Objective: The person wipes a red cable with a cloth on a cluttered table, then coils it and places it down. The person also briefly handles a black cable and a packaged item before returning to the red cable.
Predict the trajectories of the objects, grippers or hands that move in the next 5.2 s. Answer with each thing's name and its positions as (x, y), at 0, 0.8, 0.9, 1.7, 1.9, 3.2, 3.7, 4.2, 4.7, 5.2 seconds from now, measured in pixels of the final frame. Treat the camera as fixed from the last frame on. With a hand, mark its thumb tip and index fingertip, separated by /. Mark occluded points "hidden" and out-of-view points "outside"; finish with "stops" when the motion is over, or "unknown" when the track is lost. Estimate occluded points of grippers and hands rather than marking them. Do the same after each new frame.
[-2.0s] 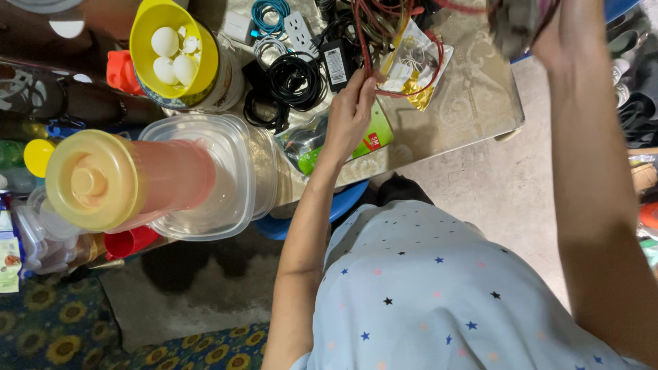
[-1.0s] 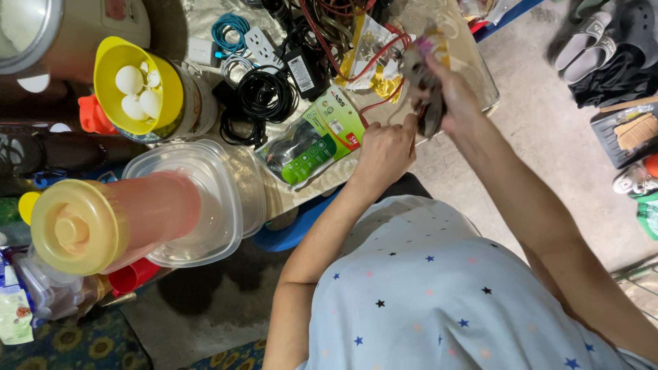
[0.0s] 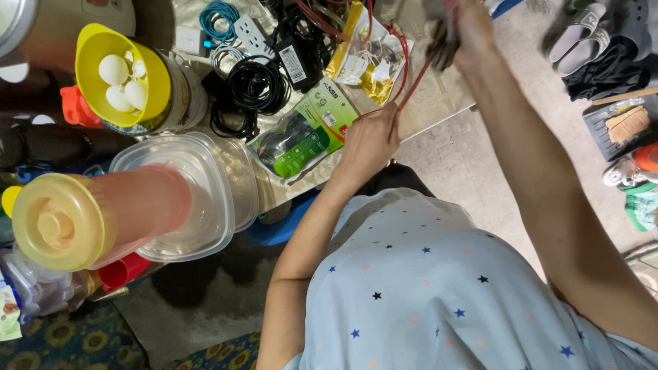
red cable: (405, 70) (380, 77) (381, 78) (377, 39) (401, 12) (372, 34) (382, 19) (394, 7) (400, 11) (409, 40)
dirty pink and yellow patterned cloth: (444, 31) (484, 44) (490, 45) (425, 70) (452, 53) (445, 29) (434, 44) (439, 47) (461, 18) (458, 33)
yellow and clear plastic packet: (367, 56) (367, 56) (367, 56) (367, 56) (367, 56) (262, 43) hidden hidden hidden hidden
left hand: (395, 118)/(392, 117) (304, 30)/(320, 33) (301, 28)/(317, 29) outside outside (266, 56)/(264, 55) unknown
right hand: outside/(440, 0) (486, 25)/(472, 21) (492, 29)/(478, 25) (441, 75)/(441, 59) (469, 51)/(478, 32) (458, 25)/(464, 4) (448, 38)/(454, 19) (450, 40)/(455, 26) (475, 7)/outside (479, 8)/(456, 6)

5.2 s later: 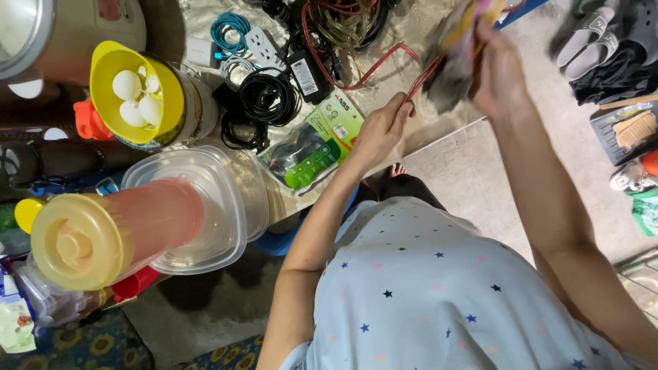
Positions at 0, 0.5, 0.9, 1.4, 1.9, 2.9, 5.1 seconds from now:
red cable: (409, 58) (426, 101) (393, 131) (406, 110) (413, 100) (408, 77) (393, 85)
dirty pink and yellow patterned cloth: (459, 51) (464, 53) (407, 88) (435, 61) (462, 42) (460, 30) hidden
left hand: (410, 108)/(408, 114) (396, 156)/(390, 160) (385, 155)/(382, 157) (385, 156)/(385, 135) (388, 139)/(386, 147) (375, 123)/(375, 127) (374, 106)/(382, 110)
right hand: (479, 28)/(457, 24) (478, 15)/(459, 24) (411, 71)/(398, 79) (455, 34)/(435, 37) outside/(458, 15) outside/(454, 0) unknown

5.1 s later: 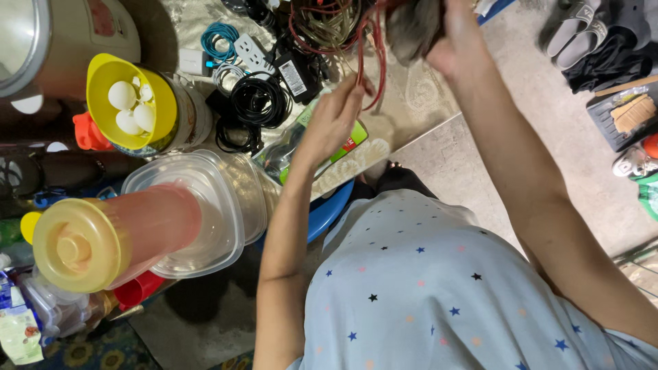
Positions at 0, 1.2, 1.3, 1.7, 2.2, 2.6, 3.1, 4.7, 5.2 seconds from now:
red cable: (374, 62) (376, 94) (378, 97) (388, 99) (369, 118) (367, 106) (337, 167) (365, 130) (372, 134)
dirty pink and yellow patterned cloth: hidden (403, 53) (398, 56) (443, 35) (383, 78) (412, 47) (323, 95) (502, 7) (490, 10)
left hand: (357, 83)/(366, 88) (361, 125)/(355, 107) (370, 108)/(365, 98) (366, 119)/(366, 127) (355, 124)/(354, 129) (315, 130)/(314, 125) (324, 150)/(323, 152) (321, 171)/(327, 174) (358, 150)/(361, 155)

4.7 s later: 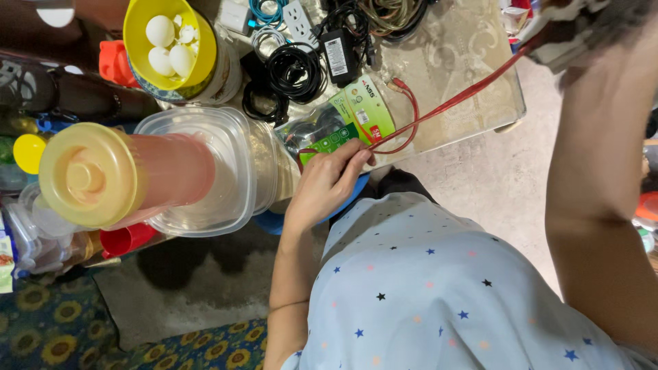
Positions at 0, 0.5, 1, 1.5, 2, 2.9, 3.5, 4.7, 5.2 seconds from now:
red cable: (415, 121) (424, 126) (424, 114) (406, 116) (422, 94) (406, 103) (413, 120) (392, 86) (404, 84)
dirty pink and yellow patterned cloth: (581, 29) (565, 29) (552, 29) (433, 82) (438, 115) (450, 75) (467, 64) (429, 64) (529, 66)
left hand: (366, 152)/(368, 157) (407, 139)/(405, 145) (409, 125)/(406, 129) (411, 111)/(407, 113) (415, 108)/(413, 104) (393, 120)/(390, 124) (397, 141)/(393, 139) (371, 92)/(373, 103) (328, 78)/(331, 95)

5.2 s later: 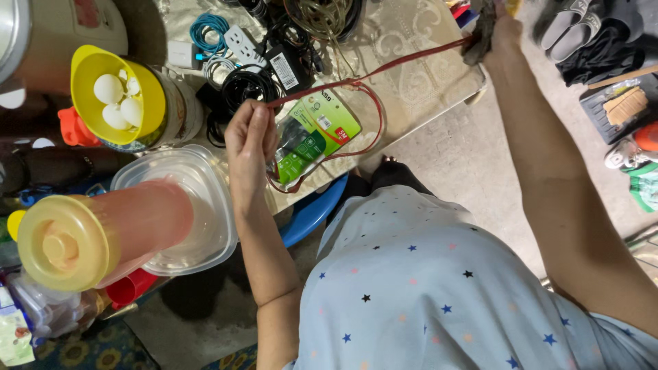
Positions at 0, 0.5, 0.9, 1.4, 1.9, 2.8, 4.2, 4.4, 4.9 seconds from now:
red cable: (355, 84) (332, 92) (351, 104) (359, 122) (350, 103) (341, 95) (285, 113) (308, 113) (297, 142)
dirty pink and yellow patterned cloth: (483, 31) (439, 75) (392, 123) (379, 61) (392, 51) (414, 35) (408, 92) stops
left hand: (261, 107)/(270, 121) (265, 99)/(276, 107) (334, 121)/(343, 124) (344, 147)/(348, 151) (338, 134)/(342, 137) (323, 109)/(332, 118) (333, 172)/(315, 169) (319, 172)/(300, 158) (304, 183)/(318, 176)

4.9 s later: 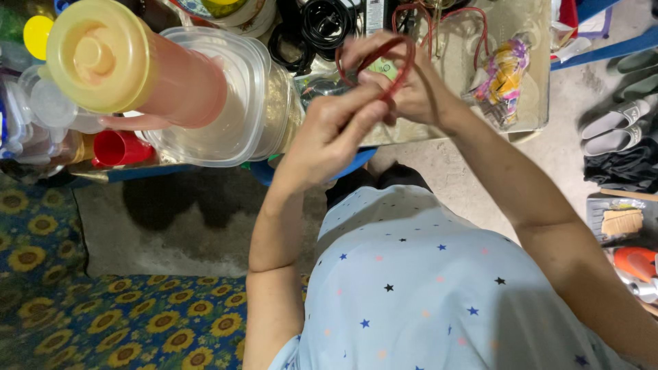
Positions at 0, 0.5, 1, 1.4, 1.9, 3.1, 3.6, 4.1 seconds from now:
red cable: (380, 64) (317, 83) (366, 70) (370, 87) (371, 70) (340, 55) (397, 95) (386, 90)
left hand: (372, 103)/(383, 108) (286, 39)/outside (361, 70)/(365, 51) (347, 79)/(388, 90) (334, 63)/(377, 53) (353, 52)/(327, 8) (387, 95)/(394, 96) (369, 75)/(383, 96)
right hand: (369, 80)/(358, 54) (352, 137)/(339, 101) (380, 113)/(372, 87) (400, 65)/(390, 56) (403, 67)/(382, 55) (376, 127)/(370, 102) (394, 113)/(400, 88) (399, 66)/(391, 61)

